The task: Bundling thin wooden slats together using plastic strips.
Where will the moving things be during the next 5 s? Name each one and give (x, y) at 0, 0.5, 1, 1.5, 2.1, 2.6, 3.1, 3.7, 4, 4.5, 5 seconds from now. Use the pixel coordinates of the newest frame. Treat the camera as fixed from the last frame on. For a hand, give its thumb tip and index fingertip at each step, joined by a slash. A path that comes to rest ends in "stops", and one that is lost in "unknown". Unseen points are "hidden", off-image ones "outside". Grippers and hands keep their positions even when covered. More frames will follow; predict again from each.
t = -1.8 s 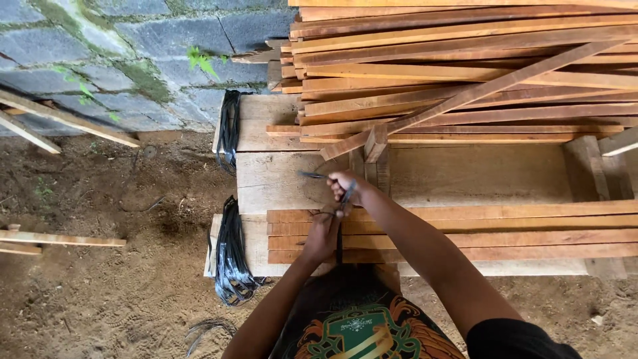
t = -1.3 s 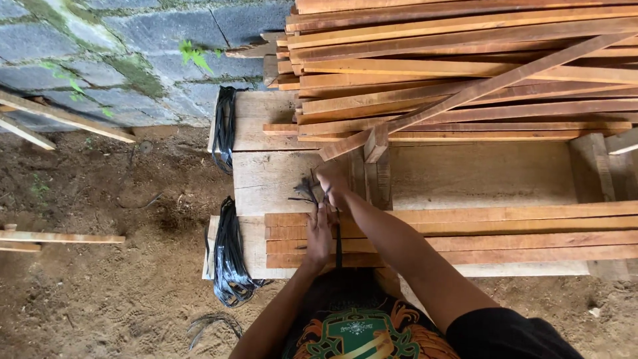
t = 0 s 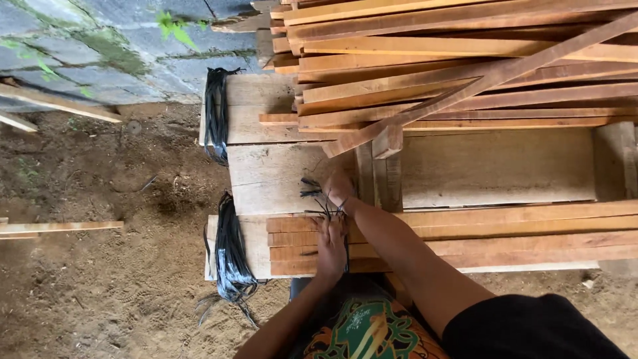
bundle of wooden slats: (457, 237) (453, 228) (457, 230) (476, 236) (482, 239) stops
left hand: (329, 218)/(333, 212) (332, 211)/(336, 206) (334, 208)/(347, 217) (338, 200)/(331, 214) (335, 188)/(333, 179) (326, 203)/(326, 186) (339, 210)/(337, 210) (336, 198)/(338, 199) (346, 199)/(344, 198) stops
right hand: (325, 179)/(327, 183) (321, 170)/(329, 178) (327, 166)/(330, 172) (353, 164)/(349, 177) (352, 225)/(346, 215) (349, 224)/(343, 206) (350, 224)/(344, 210) (360, 222)/(358, 218) (383, 205)/(381, 215) (336, 165)/(336, 181) (354, 212)/(347, 197)

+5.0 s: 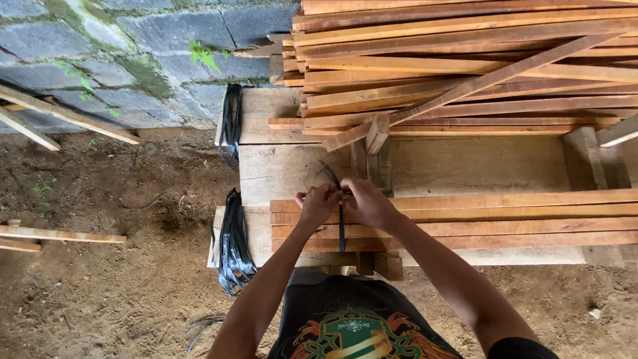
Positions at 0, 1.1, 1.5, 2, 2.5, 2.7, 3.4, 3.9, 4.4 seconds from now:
left hand: (341, 194)/(336, 196) (338, 203)/(334, 196) (336, 200)/(325, 187) (337, 194)/(326, 182) (338, 196)/(334, 191) (346, 201)/(340, 195) (338, 201)/(333, 202) (337, 209)/(335, 215) (308, 207)/(309, 211)
right hand: (344, 200)/(339, 186) (342, 201)/(356, 208) (347, 200)/(362, 207) (342, 191)/(347, 199) (345, 194)/(350, 194) (343, 195)/(349, 190) (334, 173)/(341, 175) (323, 170)/(330, 173) (319, 174)/(320, 170)

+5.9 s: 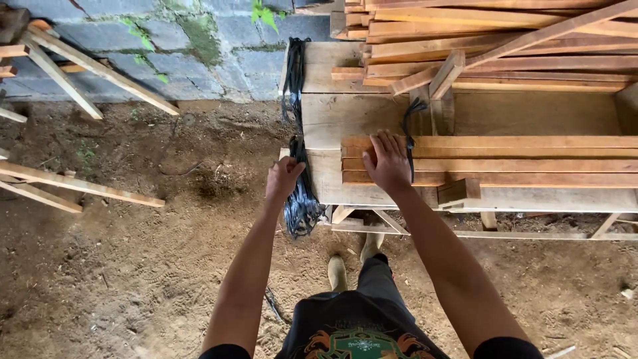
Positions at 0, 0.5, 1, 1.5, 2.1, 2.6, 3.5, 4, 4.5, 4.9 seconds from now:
black plastic strip: hidden (338, 140) (340, 142) (338, 138) (352, 139) (351, 146) (474, 188) (559, 187) outside (583, 130)
bundle of wooden slats: (490, 162) (502, 167) stops
left hand: (305, 166)/(297, 166) (306, 133)/(307, 134) (285, 167)/(280, 168) (286, 152)/(284, 152) (286, 181)/(286, 176) (298, 185)/(297, 174) (428, 172)/(430, 168) (554, 188)/(554, 184) (559, 151)/(553, 147) (590, 137)/(587, 125)
right hand: (364, 152)/(371, 135) (329, 144)/(323, 151) (330, 144)/(326, 156) (331, 143)/(328, 155) (343, 142)/(342, 154) (354, 150)/(345, 160) (560, 206)/(552, 197) (592, 197)/(581, 177) outside (583, 128)/(592, 135)

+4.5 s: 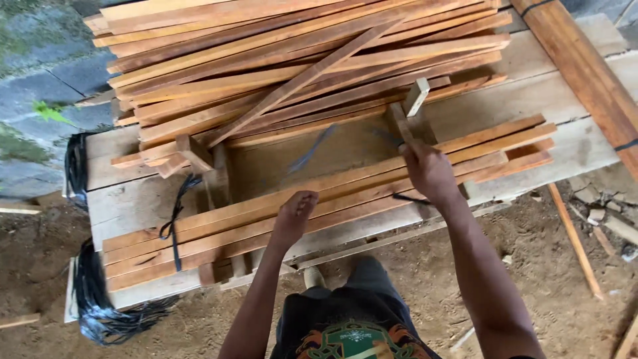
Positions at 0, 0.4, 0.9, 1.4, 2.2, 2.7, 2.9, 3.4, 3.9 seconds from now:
black plastic strip: (399, 146) (367, 154) (370, 150) (357, 172) (387, 159) (406, 208) (411, 206) (400, 172) (382, 164)
bundle of wooden slats: (334, 204) (324, 205) (343, 193) (359, 198) stops
left hand: (313, 199)/(316, 192) (355, 168)/(349, 159) (363, 165)/(356, 171) (388, 243)/(392, 237) (395, 224)/(397, 210) (415, 226)/(419, 223) (417, 219)/(420, 216) (413, 201)/(420, 202) (386, 163)/(388, 174)
right hand: (397, 158)/(396, 156) (364, 153)/(376, 156) (371, 153)/(382, 159) (371, 166)/(373, 170) (365, 166)/(365, 164) (411, 169)/(403, 169) (412, 171)/(409, 172) (396, 148)/(389, 148) (384, 148)/(383, 144)

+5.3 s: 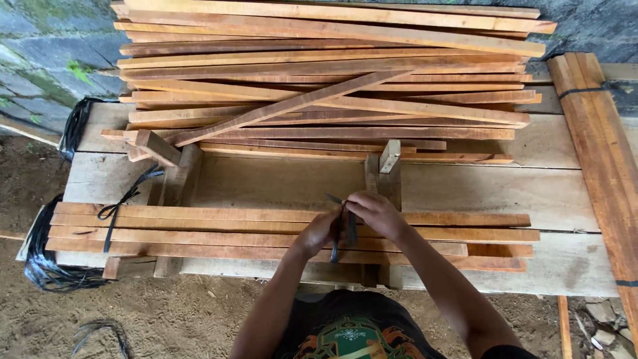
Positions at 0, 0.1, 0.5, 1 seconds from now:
black plastic strip: (339, 225) (339, 225) (331, 220) (330, 209)
left hand: (343, 210)/(349, 221) (340, 206)/(349, 217) (328, 205)/(328, 224) (327, 193)/(328, 201)
right hand: (357, 210)/(342, 204) (356, 210)/(341, 205) (350, 202)/(350, 207) (329, 175)/(322, 173)

